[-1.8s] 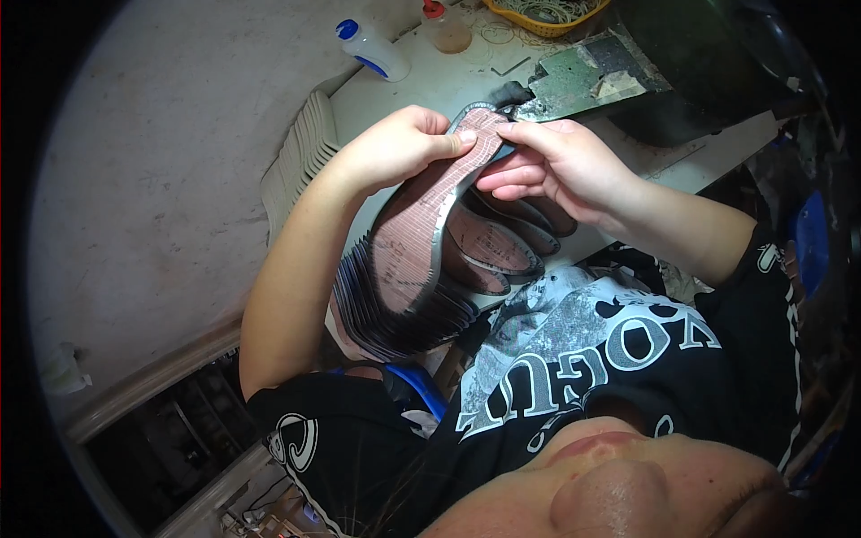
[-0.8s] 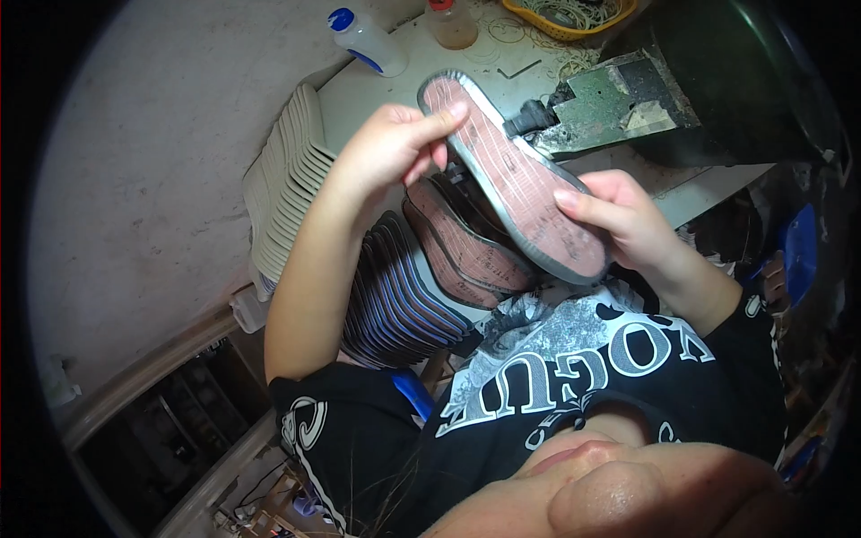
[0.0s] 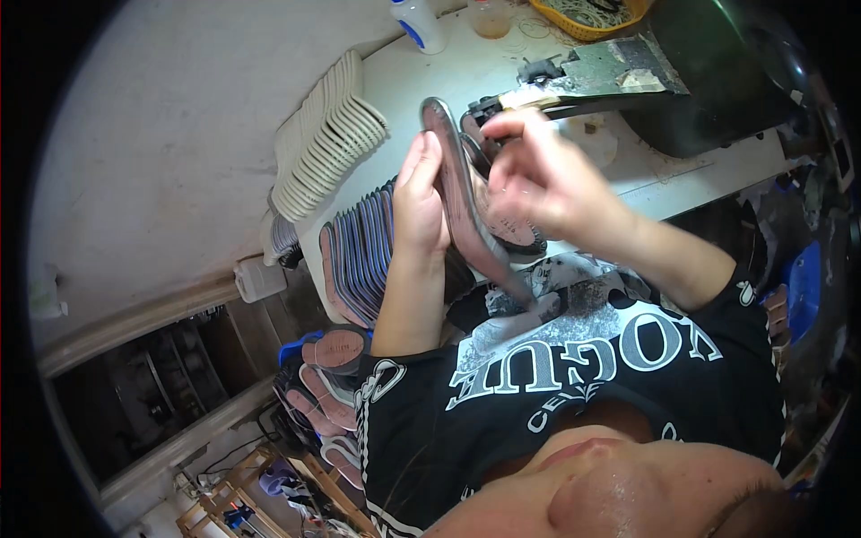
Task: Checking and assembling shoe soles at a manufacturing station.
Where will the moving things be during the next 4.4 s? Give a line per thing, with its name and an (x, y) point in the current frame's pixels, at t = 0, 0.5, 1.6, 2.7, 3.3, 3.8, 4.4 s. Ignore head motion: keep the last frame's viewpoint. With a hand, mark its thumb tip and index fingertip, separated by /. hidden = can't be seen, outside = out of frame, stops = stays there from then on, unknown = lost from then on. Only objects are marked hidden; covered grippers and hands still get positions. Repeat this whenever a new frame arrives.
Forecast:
pink insole with dark edge trim: (467, 215) (473, 176) hidden (505, 216) stops
pink insole with dark edge trim: (438, 229) (419, 197) (521, 158) (512, 119) (498, 93) (490, 98) (490, 168)
left hand: (441, 143)/(467, 132) (441, 221)/(427, 221) (527, 149)/(511, 124) (483, 62)/(463, 78) (503, 131)/(495, 89) (498, 122)/(479, 103) (500, 113)/(473, 137)
right hand: (494, 196)/(489, 154) (505, 241)/(477, 225) (537, 212)/(547, 219) (546, 198)/(529, 203) (536, 158)/(510, 170) (550, 131)/(516, 160) (529, 105)/(511, 121)

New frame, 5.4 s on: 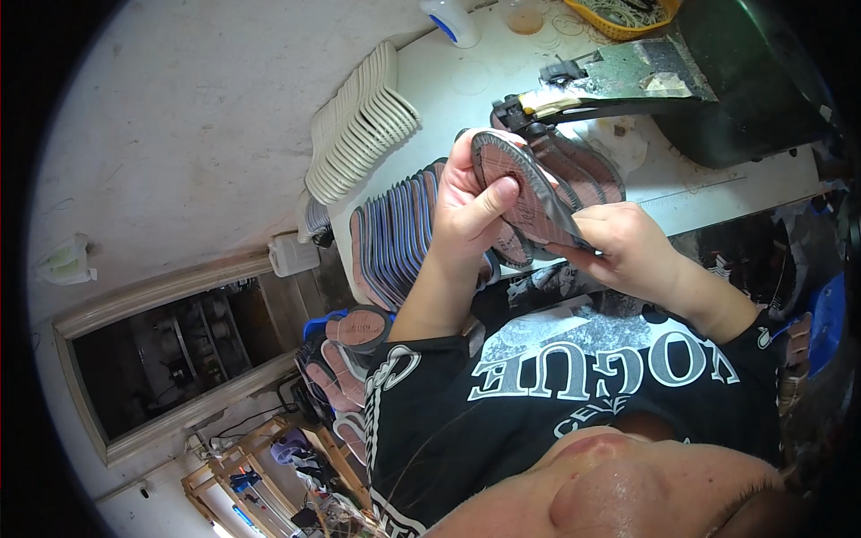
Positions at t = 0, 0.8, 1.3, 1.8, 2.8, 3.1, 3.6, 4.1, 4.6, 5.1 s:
pink insole with dark edge trim: (534, 199) (559, 210) (584, 209) (603, 211) (555, 193) (535, 182) (543, 177) (582, 190) (588, 176) (577, 153)
left hand: (505, 186)/(508, 139) (558, 195)/(531, 141) (573, 184)/(552, 136) (596, 181)/(579, 133) (547, 135)/(544, 134) (535, 116)/(533, 139) (561, 117)/(536, 152) (576, 132)/(534, 177) (565, 129)/(515, 160) (546, 106)/(516, 131)
right hand: (566, 255)/(565, 242) (597, 191)/(604, 181) (601, 176)/(603, 160) (604, 164)/(600, 146) (571, 195)/(548, 215) (554, 183)/(531, 210) (570, 183)/(536, 196) (590, 235)/(571, 216) (593, 175)/(572, 175) (606, 243)/(593, 243)

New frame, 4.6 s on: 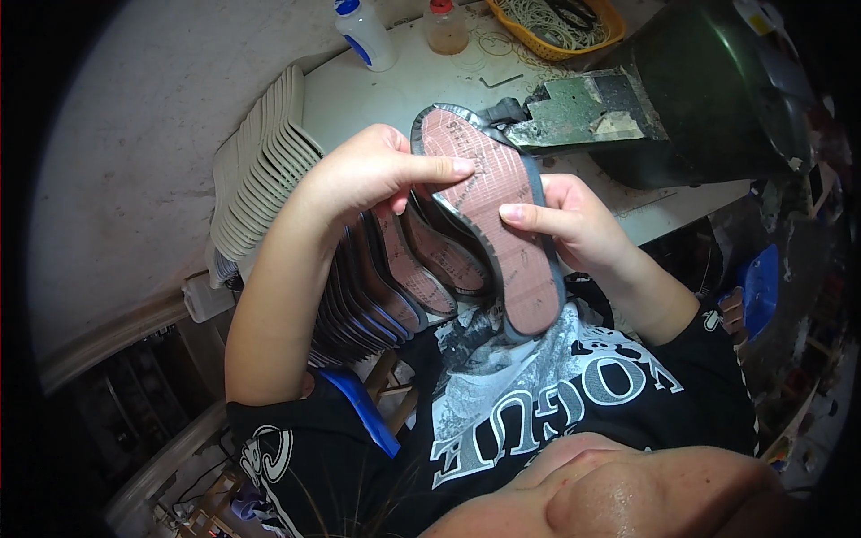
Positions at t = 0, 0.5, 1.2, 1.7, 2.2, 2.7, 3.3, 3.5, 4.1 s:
pink insole with dark edge trim: (500, 208) (487, 183) (465, 135) (465, 136) (402, 202) (488, 234) (447, 245) (475, 238) (492, 182)
left hand: (474, 159)/(420, 197) (453, 135)/(420, 163) (417, 75)/(387, 88) (469, 143)/(446, 111) (466, 160)/(428, 166) (486, 172)/(448, 218) (455, 162)/(415, 207) (452, 154)/(421, 209) (455, 109)/(416, 169)
right hand: (506, 208)/(483, 208) (523, 273)/(509, 272) (500, 202)/(478, 216) (501, 169)/(468, 187) (502, 144)/(471, 164) (511, 157)/(490, 180) (490, 163)/(470, 186) (497, 171)/(473, 190) (539, 201)/(517, 209)

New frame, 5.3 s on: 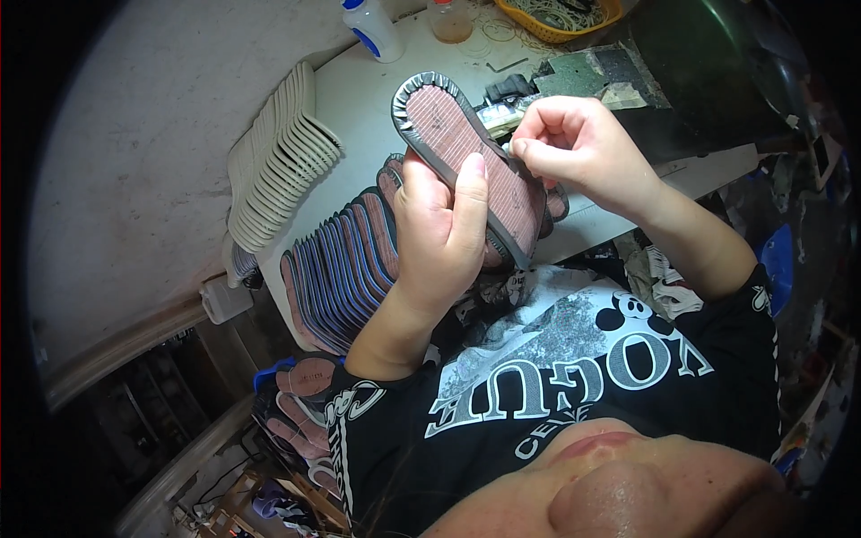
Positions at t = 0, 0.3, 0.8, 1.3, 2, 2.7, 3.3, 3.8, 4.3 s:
pink insole with dark edge trim: (482, 164) (488, 163) (499, 178) (488, 185) (459, 153) (489, 159) (505, 247) (492, 220) (485, 226)
left hand: (476, 166)/(465, 153) (497, 165)/(479, 143) (504, 172)/(491, 160) (460, 135)/(460, 148) (427, 92)/(433, 99) (419, 171)/(463, 193) (522, 264)/(514, 210) (492, 232)/(490, 181) (498, 232)/(483, 182)
right hand: (519, 164)/(521, 167) (522, 174)/(539, 167) (528, 178)/(535, 162) (537, 206)/(512, 214) (495, 155)/(468, 173) (549, 185)/(530, 117) (538, 229)/(529, 200) (522, 196)/(531, 185) (522, 191)/(523, 173)

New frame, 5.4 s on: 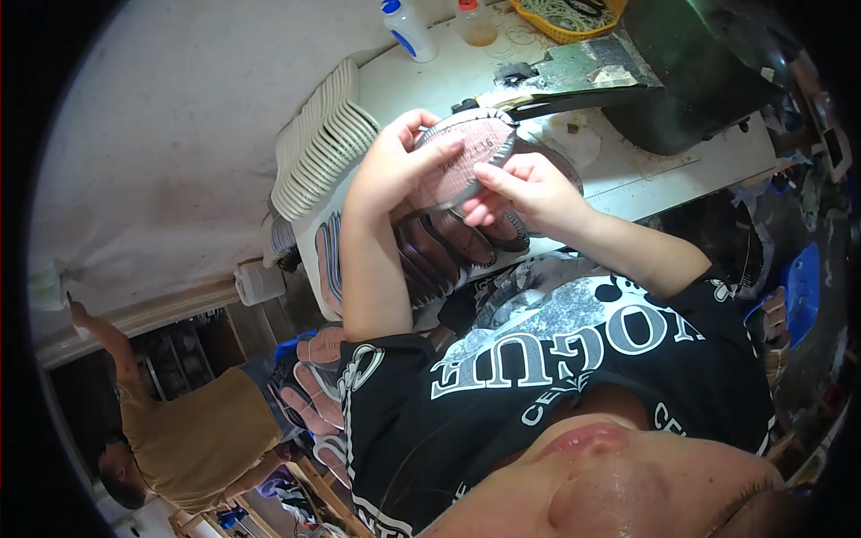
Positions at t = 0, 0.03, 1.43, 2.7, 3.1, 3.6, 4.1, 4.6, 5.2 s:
pink insole with dark edge trim: (453, 161) (454, 156) (483, 224) (527, 236) (507, 238) (483, 242) (426, 228) (377, 223) (379, 221)
left hand: (460, 139)/(451, 133) (460, 134)/(451, 129) (489, 177)/(523, 196) (601, 257)/(600, 172) (565, 248)/(591, 195) (563, 256)/(556, 182) (494, 235)/(482, 171) (423, 214)/(396, 172) (418, 222)/(391, 180)
right hand: (482, 165)/(469, 198) (480, 161)/(466, 192) (511, 190)/(512, 207) (631, 191)/(617, 164) (619, 213)/(586, 190) (583, 212)/(560, 169) (566, 207)/(559, 201) (587, 221)/(590, 217) (589, 229)/(589, 221)

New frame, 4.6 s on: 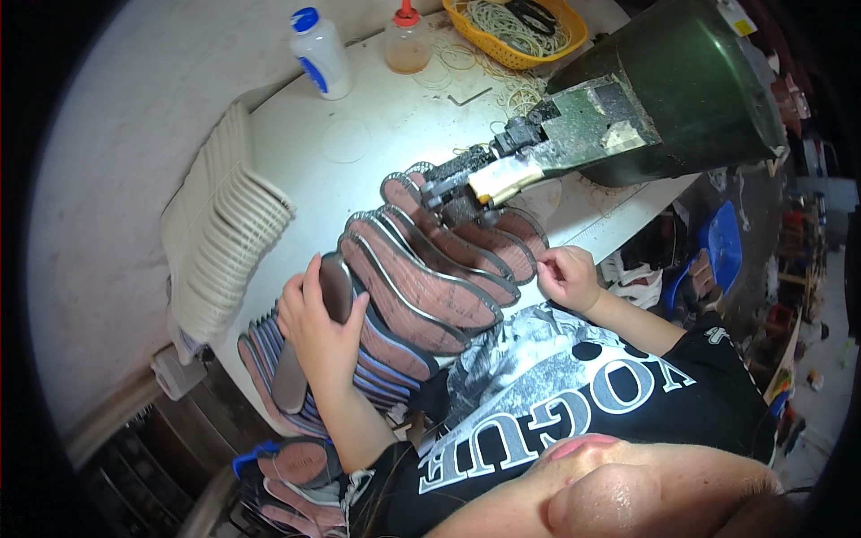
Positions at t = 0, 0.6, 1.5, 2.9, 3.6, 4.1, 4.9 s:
pink insole with dark edge trim: (312, 330) (316, 329) (305, 328) (314, 343) (361, 351) (362, 351) (356, 359)
white bottle with blue cap: (321, 55) (321, 55) (321, 55) (328, 53) (285, 220) stops
left hand: (362, 303)/(318, 258) (360, 317)/(316, 271) (348, 295)/(300, 260) (230, 347)/(239, 279) (273, 332)/(350, 275) (267, 339)/(359, 266) (269, 337)/(349, 283)
right hand: (542, 267)/(546, 264) (545, 274)/(546, 268) (537, 265)/(541, 256) (338, 59)/(334, 21) (353, 176)/(269, 180) (350, 177)/(268, 197) (345, 174)/(271, 193)

